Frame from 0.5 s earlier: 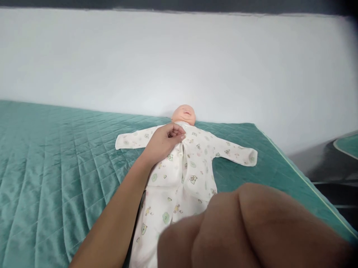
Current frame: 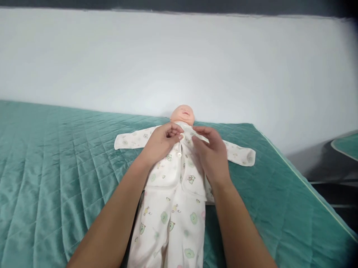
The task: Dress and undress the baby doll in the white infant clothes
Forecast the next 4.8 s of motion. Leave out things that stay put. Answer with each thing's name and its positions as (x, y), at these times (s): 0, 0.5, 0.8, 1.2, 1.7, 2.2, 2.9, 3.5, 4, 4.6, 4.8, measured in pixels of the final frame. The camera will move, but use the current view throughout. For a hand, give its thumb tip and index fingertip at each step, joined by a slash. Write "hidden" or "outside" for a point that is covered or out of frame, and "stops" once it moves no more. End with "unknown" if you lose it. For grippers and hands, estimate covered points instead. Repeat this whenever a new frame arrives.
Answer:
left hand: (184, 136)/(183, 133) (182, 136)/(184, 135) (181, 138)/(184, 135) (181, 138)/(184, 135) (181, 139)/(184, 135) (180, 139)/(184, 135) (179, 141)/(183, 140) (181, 130)/(181, 136) (180, 148)/(177, 155) (181, 155)/(180, 158) (187, 155)/(184, 157)
right hand: (194, 136)/(195, 130) (189, 141)/(188, 137) (189, 141)/(188, 139) (189, 142)/(188, 140) (190, 141)/(185, 139) (190, 141)/(185, 139) (189, 141)/(184, 138) (190, 140)/(194, 144) (188, 161)/(196, 169) (186, 159)/(194, 168) (189, 158)/(195, 167)

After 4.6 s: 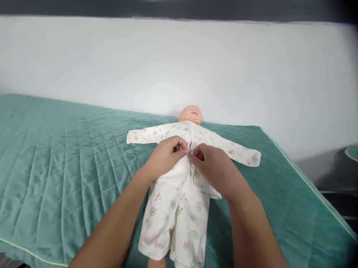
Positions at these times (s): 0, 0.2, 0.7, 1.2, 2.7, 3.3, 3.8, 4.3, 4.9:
left hand: (190, 150)/(189, 153) (196, 150)/(193, 152) (192, 149)/(192, 151) (191, 146)/(189, 148) (190, 148)/(192, 148) (188, 147)/(188, 144) (188, 150)/(189, 143) (188, 151)/(190, 145) (188, 154)/(192, 146)
right hand: (194, 155)/(201, 162) (197, 154)/(203, 162) (195, 149)/(196, 155) (192, 147)/(193, 153) (196, 144)/(193, 151) (191, 155)/(191, 152) (192, 154)/(195, 150) (192, 151)/(193, 149) (199, 146)/(201, 144)

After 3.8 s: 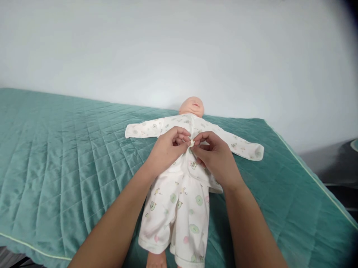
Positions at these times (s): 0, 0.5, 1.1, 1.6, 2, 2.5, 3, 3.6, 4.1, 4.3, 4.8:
white printed baby shirt: (190, 143) (190, 143) (190, 144) (187, 144) (183, 146) (184, 144) (185, 144) (187, 146) (187, 145) (187, 145) (186, 149)
left hand: (189, 143)/(190, 136) (189, 145)/(191, 138) (189, 147)/(193, 139) (177, 133)/(176, 136) (167, 129)/(165, 132) (164, 129)/(164, 132) (155, 130)/(157, 127) (131, 139)/(130, 128) (124, 133)/(126, 123) (125, 134)/(128, 125) (128, 156)/(136, 148)
right hand: (193, 147)/(196, 143) (193, 145)/(195, 142) (201, 139)/(203, 137) (209, 139)/(206, 145) (183, 170)/(183, 167) (188, 169)/(186, 174) (186, 173)/(185, 178) (228, 149)/(237, 138) (238, 152)/(247, 145) (238, 153)/(248, 146) (223, 207)/(231, 189)

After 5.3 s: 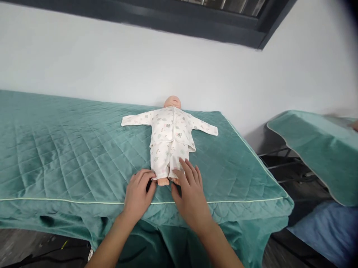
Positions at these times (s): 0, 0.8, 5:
left hand: (153, 179)/(156, 177) (154, 185)/(155, 178) (164, 126)/(167, 121)
right hand: (176, 183)/(171, 173) (181, 183)/(182, 173) (232, 159)/(234, 148)

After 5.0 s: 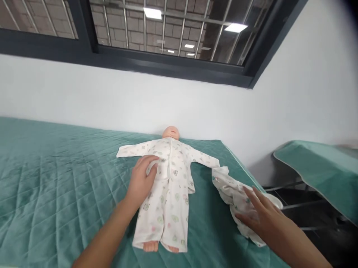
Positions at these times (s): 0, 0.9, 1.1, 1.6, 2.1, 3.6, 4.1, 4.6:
left hand: (155, 165)/(160, 159) (169, 141)/(173, 140) (169, 141)/(172, 139) (169, 141)/(173, 139) (169, 141)/(173, 138) (174, 147)/(175, 147) (173, 142)/(176, 145) (172, 142)/(172, 150)
right hand: (237, 208)/(237, 192) (174, 145)/(173, 141) (173, 145)/(172, 141) (173, 145)/(172, 141) (172, 145)/(170, 140) (177, 149)/(175, 148) (178, 148)/(177, 149) (178, 148)/(175, 154)

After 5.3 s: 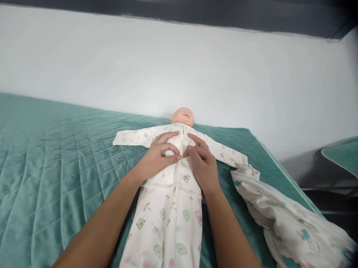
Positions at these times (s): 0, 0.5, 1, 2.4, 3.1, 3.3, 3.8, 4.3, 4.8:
white printed baby shirt: (180, 157) (181, 156) (180, 157) (180, 157) (191, 150) (195, 149) (149, 140) (158, 133) (154, 137)
left hand: (181, 156)/(180, 158) (179, 159)/(178, 160) (178, 158)/(178, 161) (179, 156)/(182, 156) (158, 136)/(157, 139) (166, 140)/(163, 136) (138, 132)/(137, 126) (156, 132)/(156, 132) (146, 127)/(146, 129)
right hand: (189, 146)/(184, 155) (189, 146)/(184, 154) (185, 151)/(183, 156) (184, 152)/(183, 158) (204, 145)/(204, 150) (198, 144)/(200, 143) (204, 143)/(204, 144) (198, 143)/(200, 150) (211, 146)/(212, 150)

